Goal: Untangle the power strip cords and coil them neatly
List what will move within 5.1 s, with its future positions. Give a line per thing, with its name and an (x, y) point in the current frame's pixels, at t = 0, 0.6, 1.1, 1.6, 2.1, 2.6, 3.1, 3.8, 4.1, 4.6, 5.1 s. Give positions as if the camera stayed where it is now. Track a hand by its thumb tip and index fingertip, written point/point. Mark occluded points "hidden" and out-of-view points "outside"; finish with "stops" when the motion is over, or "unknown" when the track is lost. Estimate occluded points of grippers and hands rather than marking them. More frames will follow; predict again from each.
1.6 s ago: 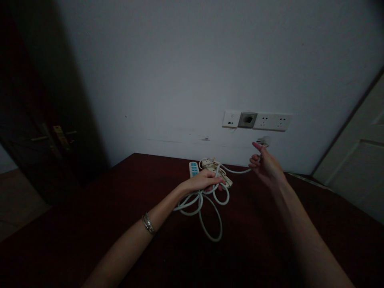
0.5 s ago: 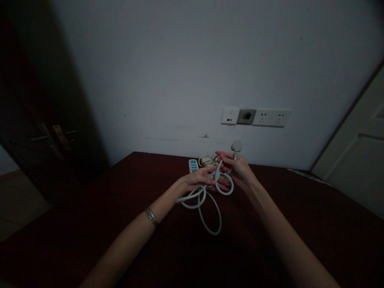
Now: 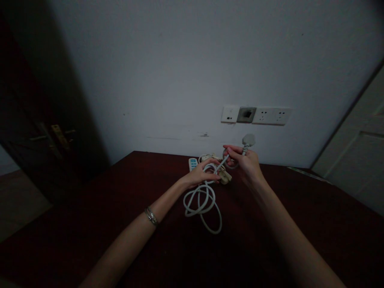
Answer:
white and blue power strip with long cord: (205, 188) (204, 188) (203, 189) (203, 194) (204, 193) (199, 185) (202, 189) (196, 184) (196, 183) (196, 185) (202, 182)
left hand: (220, 179)/(219, 165) (218, 180)/(219, 171) (218, 183)/(219, 175) (217, 191)/(220, 183) (215, 195)/(228, 178) (204, 167)/(198, 179) (207, 210)/(194, 209) (194, 154)/(189, 165) (197, 150)/(193, 161) (209, 154)/(208, 166) (208, 162)/(209, 169)
right hand: (226, 150)/(224, 147) (235, 146)/(234, 143) (251, 140)/(249, 138) (289, 133)/(288, 126) (303, 141)/(306, 134) (350, 156)/(360, 148) (329, 146)/(338, 144) (276, 160)/(273, 160) (271, 149)/(264, 151) (210, 158)/(213, 170) (253, 140)/(251, 143)

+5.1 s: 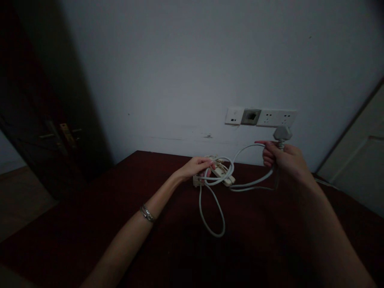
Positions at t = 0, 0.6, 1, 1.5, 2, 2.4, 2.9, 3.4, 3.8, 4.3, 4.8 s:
white and blue power strip with long cord: (207, 183) (214, 185) (212, 182) (212, 181) (212, 180) (213, 186) (214, 187) (212, 184) (212, 198) (210, 193) (207, 191)
left hand: (214, 163)/(215, 170) (221, 165)/(219, 173) (217, 162)/(215, 170) (216, 163)/(216, 170) (216, 162)/(216, 171) (215, 170)/(214, 177) (216, 175)/(214, 181) (218, 175)/(212, 181) (216, 189)/(234, 183) (212, 175)/(216, 175) (211, 168)/(211, 168)
right hand: (261, 142)/(257, 145) (249, 162)/(255, 172) (234, 171)/(233, 169) (227, 170)/(227, 170) (225, 162)/(223, 158) (246, 145)/(242, 145) (330, 122)/(304, 129) (382, 119)/(347, 130) (329, 122)/(312, 131) (342, 128)/(330, 133) (370, 134)/(352, 134)

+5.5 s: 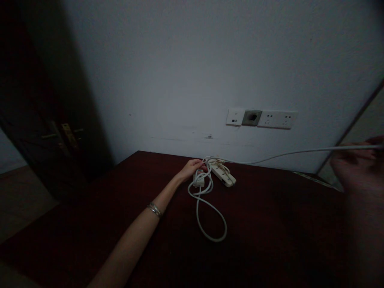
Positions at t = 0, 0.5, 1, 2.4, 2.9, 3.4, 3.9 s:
left hand: (205, 162)/(205, 165) (202, 169)/(200, 171) (212, 176)/(216, 169) (206, 162)/(207, 161) (197, 163)/(198, 163) (193, 162)/(196, 163) (190, 166)/(191, 165)

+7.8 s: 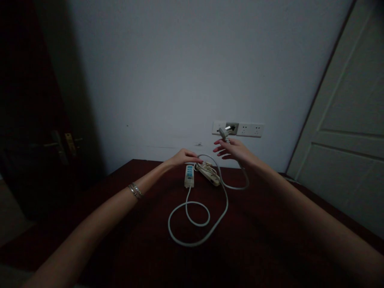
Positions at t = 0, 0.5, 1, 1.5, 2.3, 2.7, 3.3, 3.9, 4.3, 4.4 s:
white and blue power strip with long cord: (191, 188) (190, 187) (195, 194) (192, 184) (191, 177) (194, 177) (195, 167) (198, 177) stops
left hand: (200, 162)/(201, 162) (164, 185)/(181, 179) (220, 176)/(218, 182) (206, 146)/(206, 154) (203, 144)/(202, 152) (211, 157)/(211, 159) (223, 184)/(222, 183) (208, 151)/(206, 156) (210, 152)/(209, 160) (210, 152)/(209, 159)
right hand: (218, 142)/(217, 145) (239, 127)/(240, 130) (235, 128)/(236, 129) (225, 158)/(215, 164) (206, 158)/(198, 164) (227, 144)/(221, 142) (214, 156)/(208, 159) (217, 154)/(212, 166) (212, 151)/(212, 163) (213, 150)/(212, 161)

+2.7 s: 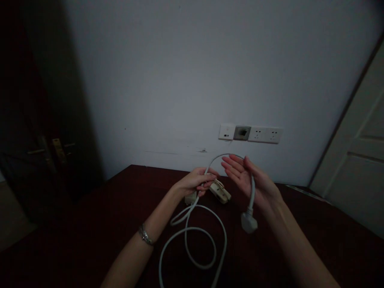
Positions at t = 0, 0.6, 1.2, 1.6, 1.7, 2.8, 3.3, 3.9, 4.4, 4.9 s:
white and blue power strip with long cord: (194, 204) (197, 187) (200, 206) (199, 208) (198, 207) (198, 201) (194, 190) (193, 190) (194, 196) (205, 204)
left hand: (218, 176)/(218, 178) (235, 218)/(233, 215) (215, 168)/(212, 174) (217, 169)/(215, 180) (217, 169)/(216, 178) (208, 167)/(211, 179) (224, 203)/(226, 204) (217, 210)/(220, 208) (221, 225)/(223, 229) (218, 183)/(218, 186)
right hand: (240, 159)/(232, 157) (222, 172)/(214, 176) (227, 174)/(220, 191) (220, 168)/(219, 185) (222, 167)/(220, 181) (226, 163)/(222, 174) (253, 157)/(250, 150) (278, 159)/(268, 153) (228, 173)/(220, 172) (221, 184)/(214, 191)

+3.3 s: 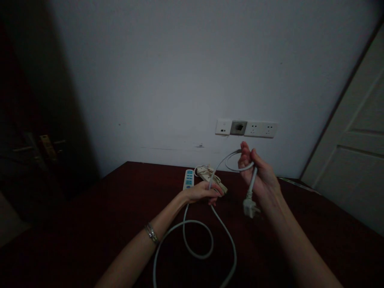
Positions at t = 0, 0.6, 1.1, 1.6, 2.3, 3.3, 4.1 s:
white and blue power strip with long cord: (191, 184) (191, 185) (192, 190) (203, 198) (206, 190) (203, 191) (194, 190)
left hand: (221, 196)/(223, 197) (214, 203)/(217, 201) (218, 217)/(220, 220) (215, 177)/(216, 180) (217, 175)/(218, 178) (208, 160)/(208, 172) (195, 185)/(198, 185)
right hand: (250, 150)/(247, 144) (273, 152)/(264, 146) (225, 167)/(217, 166) (219, 177)/(212, 184) (227, 165)/(219, 177) (221, 162)/(222, 173) (257, 156)/(258, 158)

